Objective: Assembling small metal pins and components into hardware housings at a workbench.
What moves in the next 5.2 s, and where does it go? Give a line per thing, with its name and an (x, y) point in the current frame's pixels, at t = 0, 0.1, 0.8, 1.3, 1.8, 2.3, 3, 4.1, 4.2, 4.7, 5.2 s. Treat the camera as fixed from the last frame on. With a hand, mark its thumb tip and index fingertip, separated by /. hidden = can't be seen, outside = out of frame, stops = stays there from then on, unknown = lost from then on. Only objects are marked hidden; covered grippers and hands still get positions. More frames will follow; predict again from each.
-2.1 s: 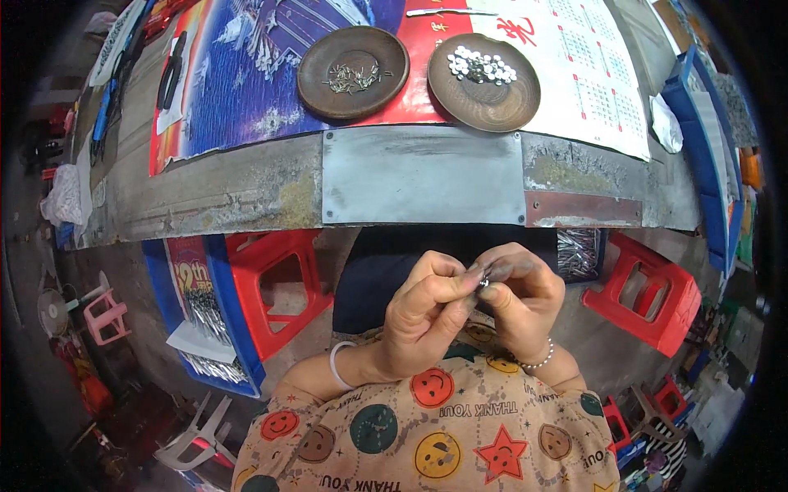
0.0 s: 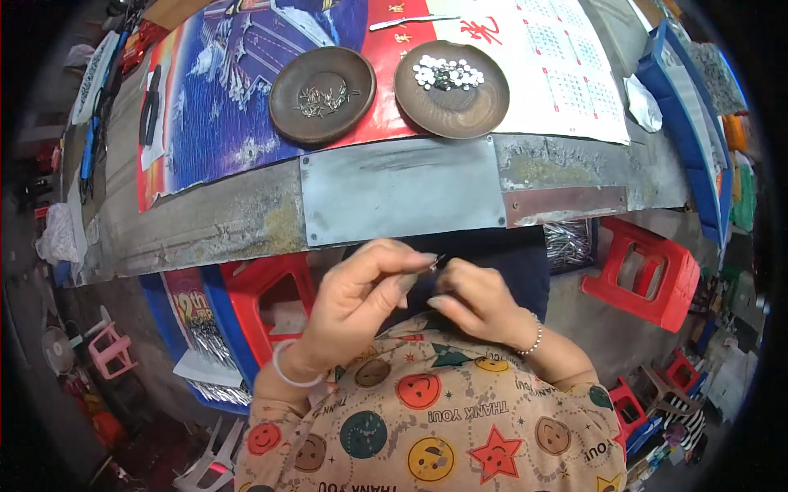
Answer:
slim silver metal tool: (436, 261) (434, 228) (429, 162) (423, 165) (431, 167) (407, 257) (407, 280) (411, 270) (410, 270) (416, 273) (410, 267)
left hand: (407, 279)/(425, 261) (416, 238)/(437, 217) (419, 182)/(443, 161) (385, 182)/(419, 163) (401, 186)/(424, 166) (390, 283)/(402, 242) (408, 295)/(395, 261) (404, 295)/(404, 272) (406, 295)/(399, 270) (414, 294)/(406, 275) (402, 288)/(403, 259)
right hand: (434, 300)/(446, 290) (417, 298)/(428, 288) (411, 286)/(421, 278) (417, 292)/(425, 280) (415, 306)/(425, 293) (424, 273)/(434, 262) (398, 266)/(415, 265) (414, 276)/(418, 270) (410, 275)/(417, 269) (418, 268)/(424, 270) (409, 275)/(420, 267)

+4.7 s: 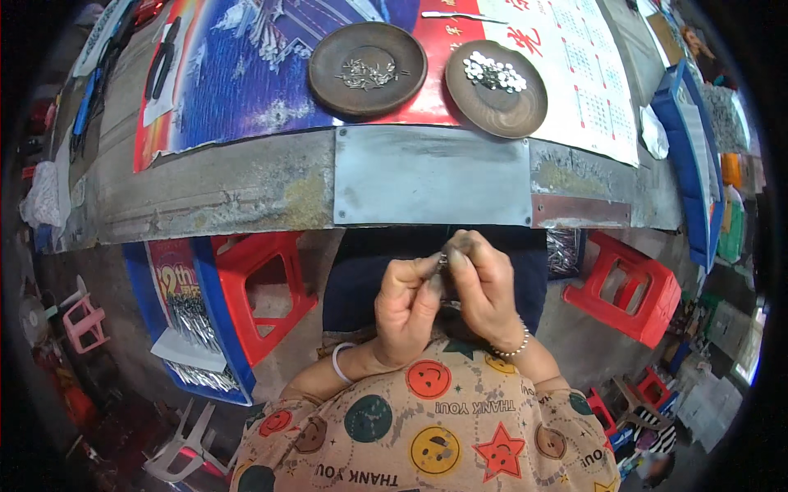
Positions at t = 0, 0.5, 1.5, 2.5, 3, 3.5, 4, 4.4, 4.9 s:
slim silver metal tool: (442, 261) (438, 255) (428, 249) (415, 264) (177, 316) hidden hidden hidden hidden
slim silver metal handle: (464, 16) (464, 16) (464, 16) (464, 16) (464, 16) (464, 16) (464, 16) (464, 16) outside
left hand: (436, 283)/(431, 262) (426, 276)/(431, 246) (419, 274)/(415, 249) (388, 303)/(381, 271) (180, 320)/(175, 314) (166, 322)/(157, 312) (199, 265)/(190, 245) (420, 62)/(452, 37) (480, 16)/(497, 8)
right hand: (445, 256)/(450, 259) (435, 262)/(448, 256) (422, 259)/(430, 252) (457, 246)/(446, 236) (560, 215)/(562, 195) (551, 198)/(553, 181) (546, 196)/(551, 182) (535, 188)/(540, 176) (525, 195)/(528, 183)

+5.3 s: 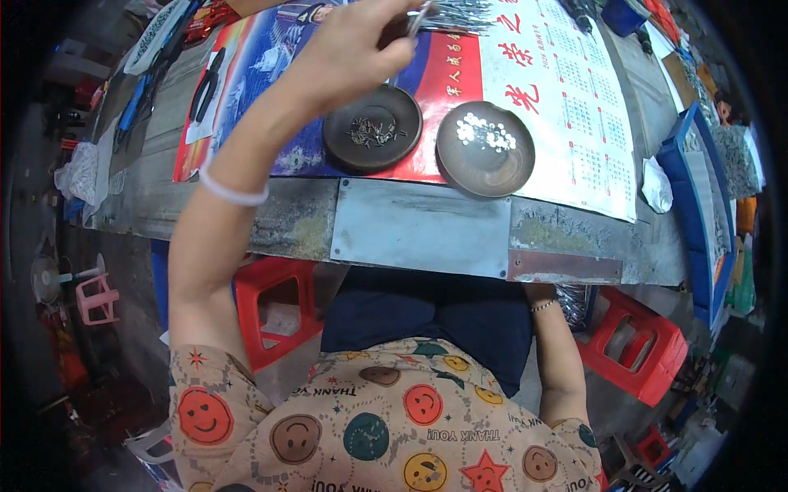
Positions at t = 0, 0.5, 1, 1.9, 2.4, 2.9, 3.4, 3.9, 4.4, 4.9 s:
slim silver metal handle: (419, 20) (321, 273) (376, 326) (368, 313) (367, 318) (363, 301) (377, 314) (395, 326) (402, 337) (405, 329)
small metal pin: hidden hidden hidden hidden hidden (378, 110) (382, 259) (391, 308) (394, 326) hidden
left hand: (406, 42)/(425, 16) (315, 271)/(326, 246) (370, 334)/(389, 314) (367, 320)/(383, 287) (369, 317)/(382, 285) (361, 312)/(375, 282) (370, 325)/(382, 307) (387, 332)/(389, 320) (396, 341)/(389, 326) (390, 327)/(393, 308)
right hand: (521, 251)/(524, 238) (541, 312)/(546, 309) (400, 147)/(401, 132) (399, 119)/(397, 107) (387, 105)/(386, 105) (385, 113)/(385, 104) (386, 256)/(386, 249) (396, 301)/(388, 287) (399, 318)/(390, 308) (408, 345)/(401, 330)

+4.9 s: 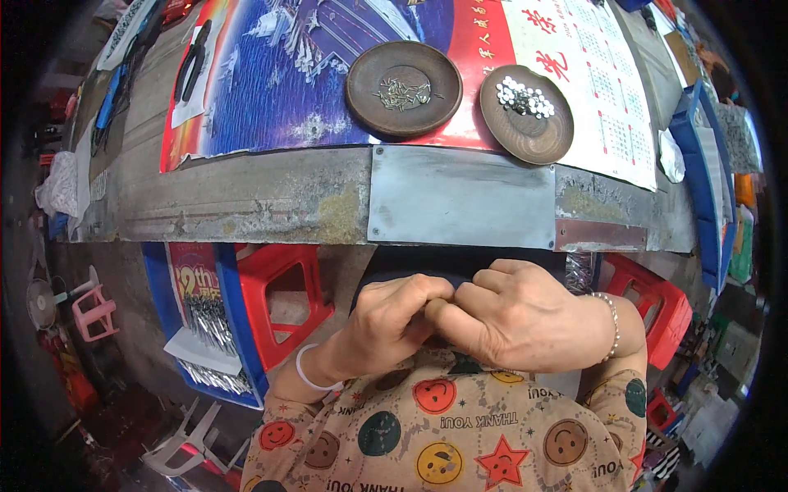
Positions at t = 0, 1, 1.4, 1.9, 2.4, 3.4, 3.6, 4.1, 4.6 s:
slim silver metal handle: (463, 313) (460, 296) (457, 293) (463, 277) (489, 270) (487, 289) (488, 299) (490, 309) (491, 305)
small round silver cap: hidden (516, 117) (514, 152) (506, 207) (493, 272) (490, 299) (489, 304) stops
left hand: (439, 312)/(447, 292) (449, 302)/(462, 286) (446, 301)/(460, 285) (456, 288)/(469, 263) (474, 297)/(489, 265) (476, 309)/(487, 290) (475, 311)/(489, 291) (475, 327)/(491, 305) (474, 324)/(489, 306)
right hand: (469, 332)/(464, 316) (549, 154)/(548, 139) (524, 161)/(531, 140) (517, 267)/(529, 252) (490, 289)/(504, 278) (483, 287)/(494, 287) (463, 308)/(480, 303) (555, 241)/(608, 213) (563, 274)/(574, 267)

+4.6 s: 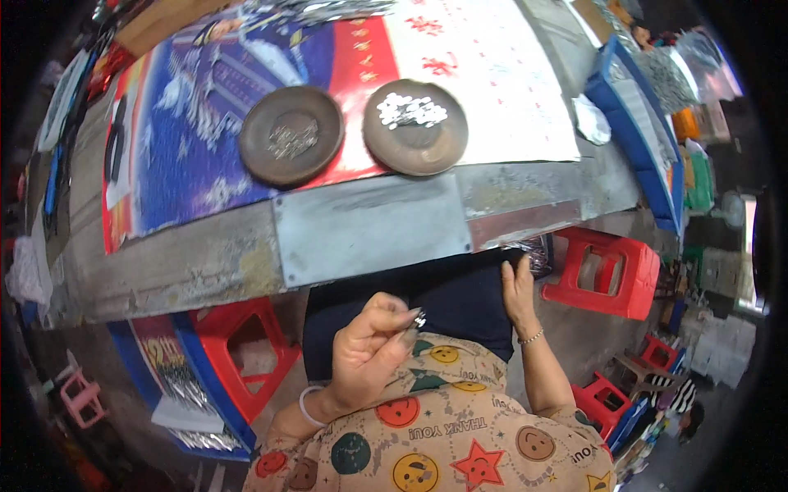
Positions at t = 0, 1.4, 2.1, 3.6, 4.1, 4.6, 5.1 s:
slim silver metal handle: (419, 321) (447, 307) (445, 304) (451, 302) stops
small round silver cap: (421, 322) (450, 308) (448, 303) (454, 302) stops
left hand: (408, 342)/(415, 323) (435, 327)/(446, 302) (433, 322)/(446, 296) (440, 318)/(446, 298) (442, 326)/(452, 301) stops
right hand: (504, 265)/(516, 255) (475, 296)/(505, 264) (481, 324)/(508, 277) (471, 303)/(500, 260) (471, 297)/(503, 252) (472, 286)/(501, 245) (473, 303)/(507, 257)

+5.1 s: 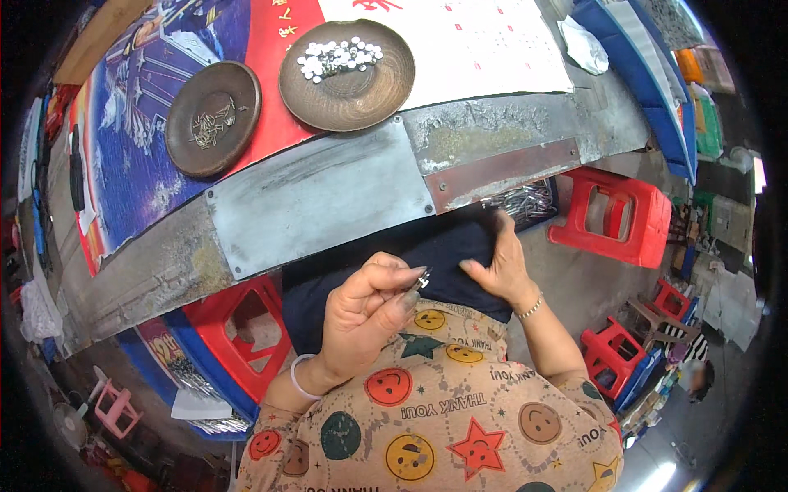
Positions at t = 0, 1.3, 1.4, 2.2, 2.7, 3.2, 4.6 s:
slim silver metal handle: (421, 280) (405, 283) (391, 275) (407, 295) (376, 291) (325, 223) (310, 176)
small round silver cap: (424, 282) (407, 285) (394, 274) (411, 295) (381, 281) hidden hidden
flat metal lever piece: hidden (525, 193) (476, 250) (420, 316) (371, 307) hidden hidden
left hand: (408, 305)/(415, 276) (390, 304)/(396, 276) (382, 300)/(388, 272) (400, 314)/(403, 293) (360, 298)/(372, 276) (310, 239)/(320, 208) (286, 211)/(300, 182)
right hand: (461, 261)/(497, 207) (516, 206)/(516, 202) (480, 254)/(485, 248) (387, 327)/(449, 272) (424, 280)/(436, 259) (367, 282)/(377, 270) (370, 273)/(367, 253)

